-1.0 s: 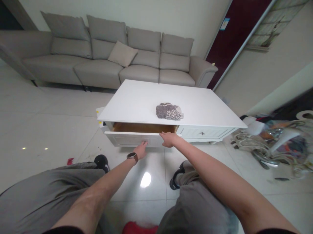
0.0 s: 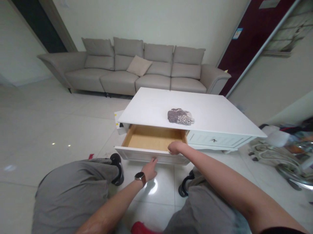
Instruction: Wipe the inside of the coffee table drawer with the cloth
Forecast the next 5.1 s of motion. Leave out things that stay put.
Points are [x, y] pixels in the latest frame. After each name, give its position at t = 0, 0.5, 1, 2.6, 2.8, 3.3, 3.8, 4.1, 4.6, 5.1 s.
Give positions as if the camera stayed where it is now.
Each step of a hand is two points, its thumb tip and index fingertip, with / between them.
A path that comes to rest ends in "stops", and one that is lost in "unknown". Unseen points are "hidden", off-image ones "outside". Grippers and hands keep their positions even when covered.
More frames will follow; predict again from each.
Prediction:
purple-brown patterned cloth: [180, 117] [180, 117] [179, 116] [149, 146] [149, 146] [141, 140] [147, 139] [165, 141] [171, 143] [141, 138]
left hand: [154, 172]/[158, 160] [152, 181]/[157, 169] [154, 176]/[158, 169] [153, 160]/[154, 146] [153, 162]/[156, 145] [138, 148]/[142, 135] [149, 149]/[149, 136] [172, 150]/[168, 137] [177, 151]/[177, 139] [144, 147]/[144, 134]
right hand: [174, 154]/[172, 153] [169, 156]/[168, 152] [176, 128]/[176, 125] [176, 145]/[172, 143] [176, 157]/[171, 151] [182, 168]/[174, 158] [185, 171]/[176, 168] stops

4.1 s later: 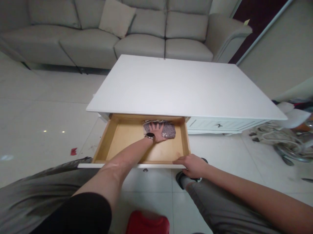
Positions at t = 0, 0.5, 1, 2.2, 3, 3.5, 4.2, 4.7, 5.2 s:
purple-brown patterned cloth: [160, 130] [167, 132] [128, 129] [154, 145] [172, 138] [167, 132] [129, 132] [126, 146] [151, 146]
left hand: [168, 140]/[163, 124] [174, 142]/[175, 127] [134, 139]/[133, 123] [161, 155]/[160, 138] [180, 146]/[178, 133] [176, 135]/[173, 126] [134, 136]/[130, 123] [132, 154]/[129, 136] [159, 155]/[155, 137]

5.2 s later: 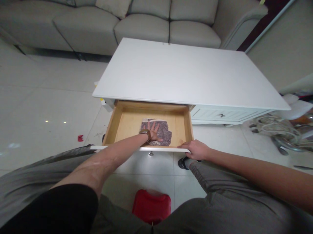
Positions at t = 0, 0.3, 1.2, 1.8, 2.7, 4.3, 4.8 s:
purple-brown patterned cloth: [156, 133] [173, 133] [132, 110] [153, 110] [182, 110] [117, 110] [115, 115]
left hand: [163, 142]/[158, 125] [180, 142]/[176, 125] [130, 113]/[136, 104] unknown

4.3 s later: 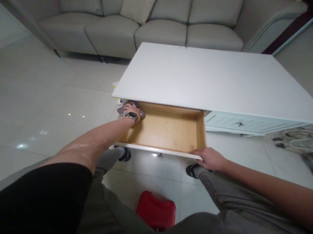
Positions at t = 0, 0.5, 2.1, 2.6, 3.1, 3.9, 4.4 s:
purple-brown patterned cloth: [131, 110] [129, 114] [123, 125] [132, 109] [131, 115] [153, 128] [149, 127]
left hand: [142, 111]/[136, 109] [137, 122]/[138, 119] [127, 130]/[131, 123] [136, 115]/[137, 109] [141, 122]/[145, 116] [139, 155]/[142, 148] [139, 149]/[140, 150]
right hand: [199, 160]/[188, 155] [199, 161]/[189, 156] [199, 160]/[189, 155] [199, 159]/[189, 155] [200, 158]/[190, 154] [196, 159]/[192, 156] [155, 142]/[150, 133]

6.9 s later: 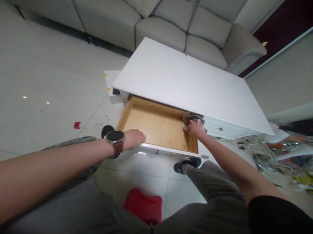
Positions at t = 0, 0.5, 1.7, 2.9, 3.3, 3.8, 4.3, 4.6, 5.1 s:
purple-brown patterned cloth: [194, 123] [195, 143] [153, 116] [137, 127] [142, 113] [179, 125] [173, 137] [169, 131] [159, 134]
left hand: [137, 143]/[138, 148] [136, 144]/[138, 148] [139, 142]/[139, 147] [140, 141]/[140, 145] [140, 144]/[138, 147] [139, 145]/[138, 147] [140, 144]/[139, 147] [139, 144]/[141, 145] [144, 158]/[149, 154]
right hand: [187, 131]/[187, 127] [190, 141]/[188, 140] [153, 126]/[149, 118] [135, 138]/[131, 131] [140, 121]/[137, 115] [178, 134]/[175, 123] [178, 145]/[171, 138] [176, 136]/[167, 130] [167, 141]/[159, 145]

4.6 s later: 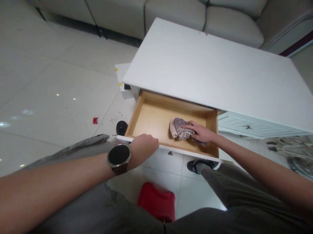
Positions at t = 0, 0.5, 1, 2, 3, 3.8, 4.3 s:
purple-brown patterned cloth: [185, 131] [174, 137] [143, 128] [146, 127] [203, 135] [158, 113] [186, 118]
left hand: [152, 145]/[154, 146] [157, 160]/[163, 156] [160, 159]/[162, 155] [161, 161]/[163, 156] [160, 162]/[162, 158] stops
right hand: [192, 136]/[181, 128] [182, 141]/[173, 145] [142, 133]/[135, 137] [154, 132]/[141, 130] [211, 138]/[199, 133] [150, 122]/[147, 111] [182, 127]/[180, 118]

